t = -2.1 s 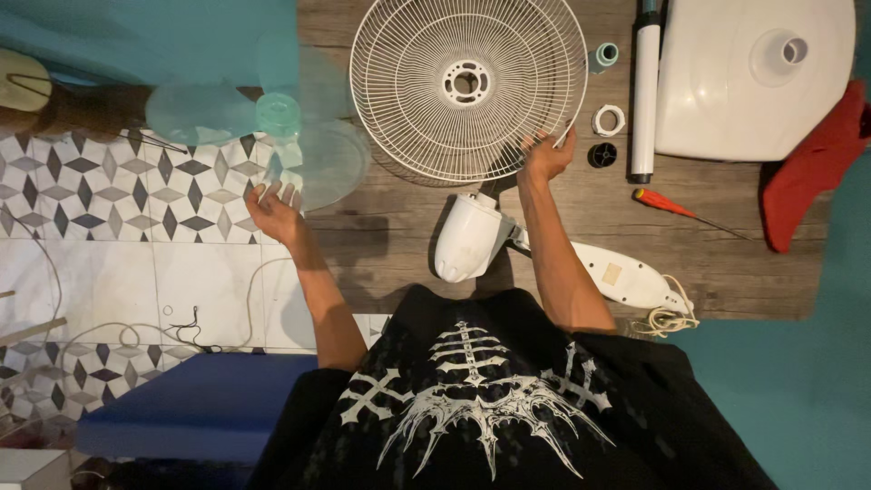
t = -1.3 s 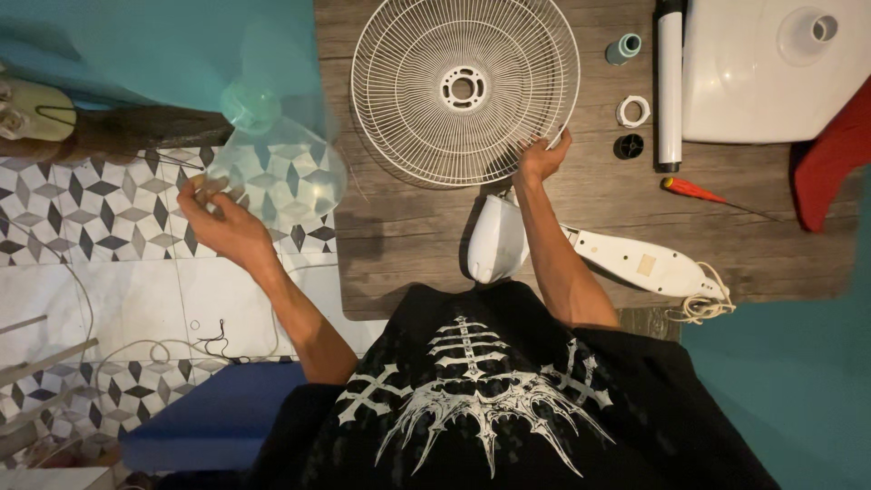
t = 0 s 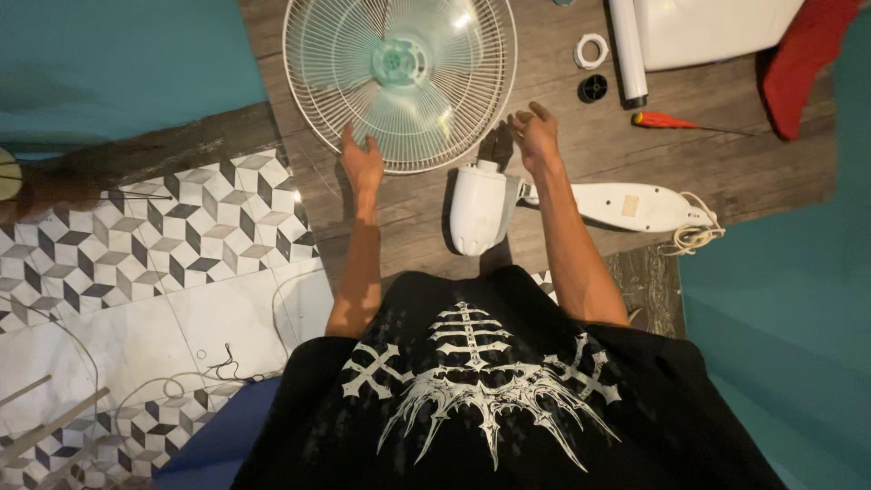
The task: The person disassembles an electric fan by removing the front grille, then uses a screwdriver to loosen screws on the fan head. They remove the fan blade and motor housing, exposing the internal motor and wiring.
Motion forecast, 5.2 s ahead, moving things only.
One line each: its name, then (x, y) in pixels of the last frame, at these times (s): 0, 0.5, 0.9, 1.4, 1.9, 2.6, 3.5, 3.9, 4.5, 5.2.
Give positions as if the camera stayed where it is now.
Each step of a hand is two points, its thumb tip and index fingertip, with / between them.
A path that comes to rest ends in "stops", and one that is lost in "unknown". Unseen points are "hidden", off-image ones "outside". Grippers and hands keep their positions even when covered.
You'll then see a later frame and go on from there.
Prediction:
white fan motor head with neck: (528, 199) (535, 189) (533, 190) (569, 196) (625, 179) (638, 176) (681, 195) (639, 197) (658, 203) (613, 220)
red and yellow screwdriver: (680, 124) (680, 124) (680, 124) (680, 124) (680, 124) (680, 124) (680, 124) (680, 124) (680, 124) (640, 131)
left hand: (369, 136)/(347, 122) (457, 203)/(422, 172) (447, 209)/(405, 169) (458, 211)/(404, 166) (493, 195)/(435, 156) (507, 226)/(461, 153) (499, 223)/(491, 151) (498, 226)/(493, 151) (496, 217)/(458, 153) (492, 214)/(450, 153)
right hand: (523, 119)/(531, 104) (535, 172)/(548, 151) (527, 225)/(530, 176) (543, 224)/(535, 173) (577, 193)/(586, 140) (579, 198)/(592, 153) (579, 207)/(577, 161) (578, 210)/(577, 163) (579, 167)/(583, 142) (602, 132)/(603, 107)

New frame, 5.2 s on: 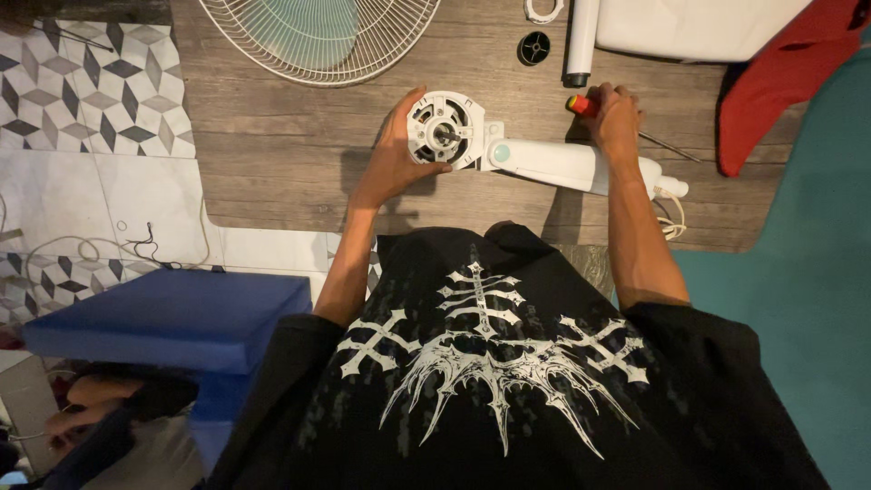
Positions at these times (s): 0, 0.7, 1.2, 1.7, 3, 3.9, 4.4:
white fan motor head with neck: (512, 155) (524, 162) (539, 163) (542, 167) (542, 170) (544, 169) (516, 161)
red and yellow screwdriver: (619, 121) (660, 82) (648, 121) (642, 130) (661, 142) (652, 136) (693, 199)
left hand: (449, 173)/(421, 91) (464, 178)/(440, 101) (482, 182)/(460, 106) (489, 186)/(467, 109) (483, 188)/(465, 109) stops
right hand: (586, 121)/(595, 95) (666, 73)/(692, 59) (641, 117)/(663, 101) (638, 125)/(660, 106) (620, 144)/(656, 121) (629, 107)/(624, 129) (543, 168)/(572, 133)

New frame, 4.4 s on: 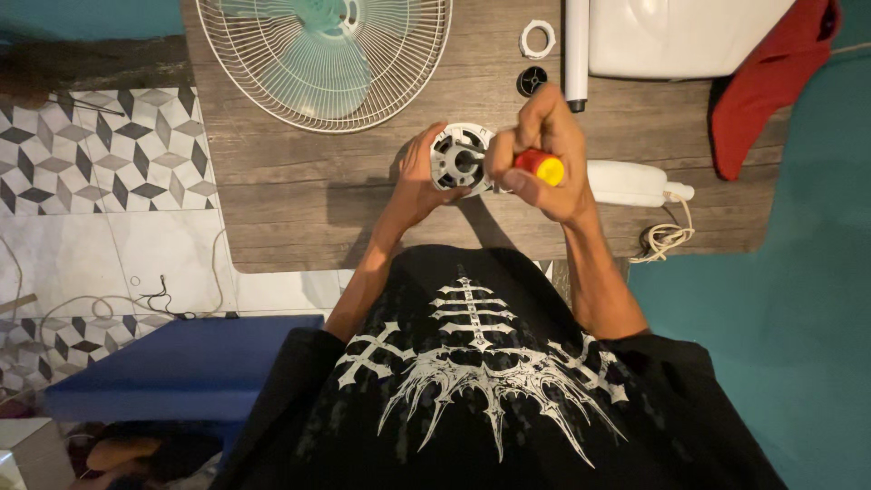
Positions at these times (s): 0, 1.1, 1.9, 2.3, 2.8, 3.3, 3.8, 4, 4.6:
white fan motor head with neck: (497, 171) (525, 174) stops
red and yellow screwdriver: (520, 162) (522, 135) (519, 141) (526, 138) (529, 135) (542, 122) stops
right hand: (508, 172)/(532, 138) (537, 145)/(559, 96) (529, 155)/(555, 120) (527, 151)/(556, 111) (532, 147)/(570, 102) (560, 141)/(600, 94) (558, 137)/(580, 90) (545, 130)/(586, 84) (561, 138)/(580, 89)

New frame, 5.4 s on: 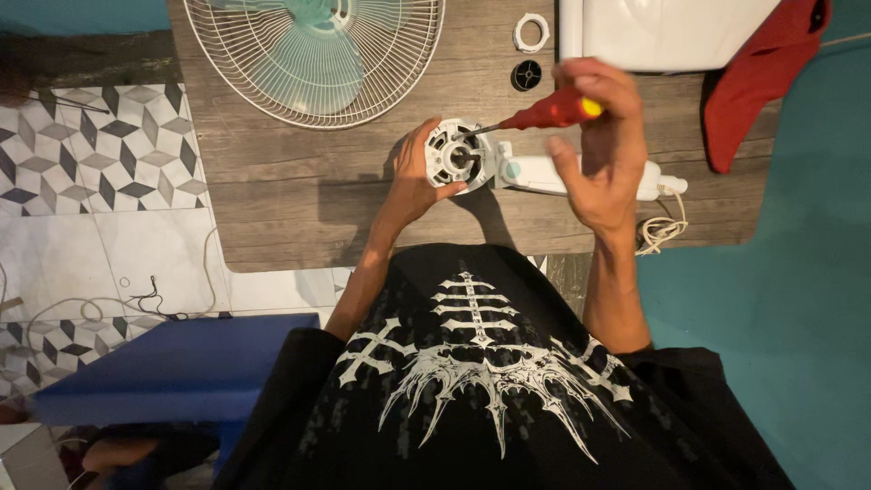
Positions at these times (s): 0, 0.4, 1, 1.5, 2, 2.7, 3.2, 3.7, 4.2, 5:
red and yellow screwdriver: (538, 116) (541, 114) (550, 100) (548, 105) (548, 108) (541, 111) (538, 120) (543, 120) (544, 124) (545, 114)
right hand: (548, 140)/(578, 90) (547, 127)/(578, 84) (562, 100)/(599, 64) (564, 104)/(602, 72) (564, 105)/(601, 73) (561, 110)/(592, 78) (543, 123)/(575, 74) (573, 128)/(593, 78) (547, 136)/(583, 79) (549, 120)/(595, 65)

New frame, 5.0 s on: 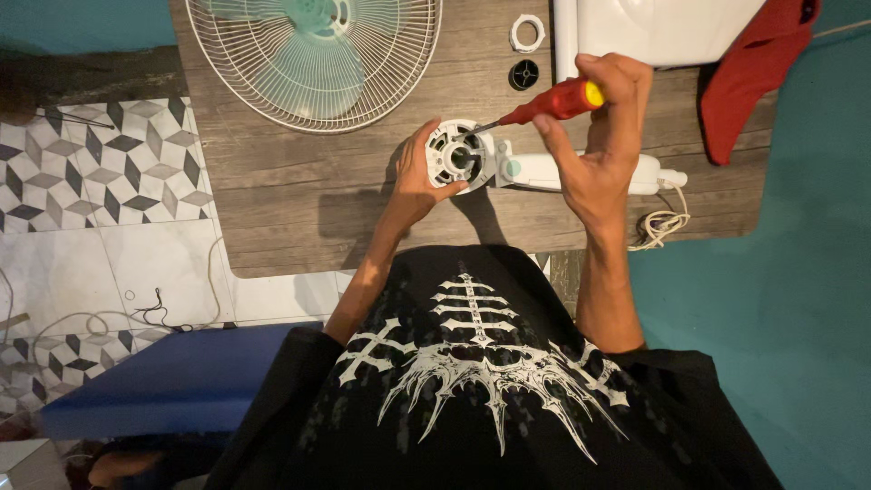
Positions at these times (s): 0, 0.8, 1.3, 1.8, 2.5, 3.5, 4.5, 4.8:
red and yellow screwdriver: (536, 110) (534, 118) (535, 109) (532, 115) (531, 129) (523, 125) (510, 138) (509, 144)
right hand: (541, 116)/(582, 62) (545, 112)/(580, 62) (568, 114)/(595, 58) (540, 118)/(584, 61) (558, 129)/(604, 76) (533, 130)/(581, 79) (515, 150)/(554, 107) (499, 143)/(518, 122)

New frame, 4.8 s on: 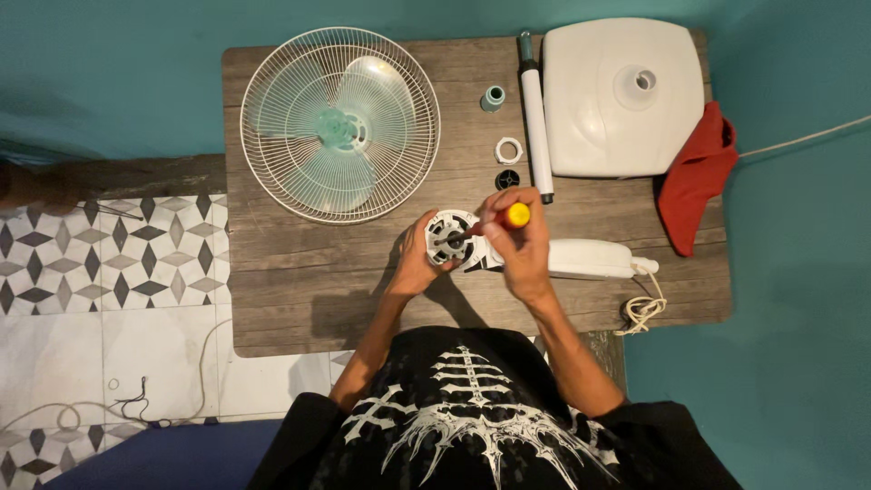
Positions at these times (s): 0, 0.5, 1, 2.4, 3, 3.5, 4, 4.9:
right hand: (485, 222)/(499, 207) (507, 210)/(513, 226) (499, 214)/(534, 203) (517, 235)/(513, 202) (504, 255)/(496, 220) (519, 245)/(506, 210) (515, 238)/(514, 202) (497, 231)/(501, 199)

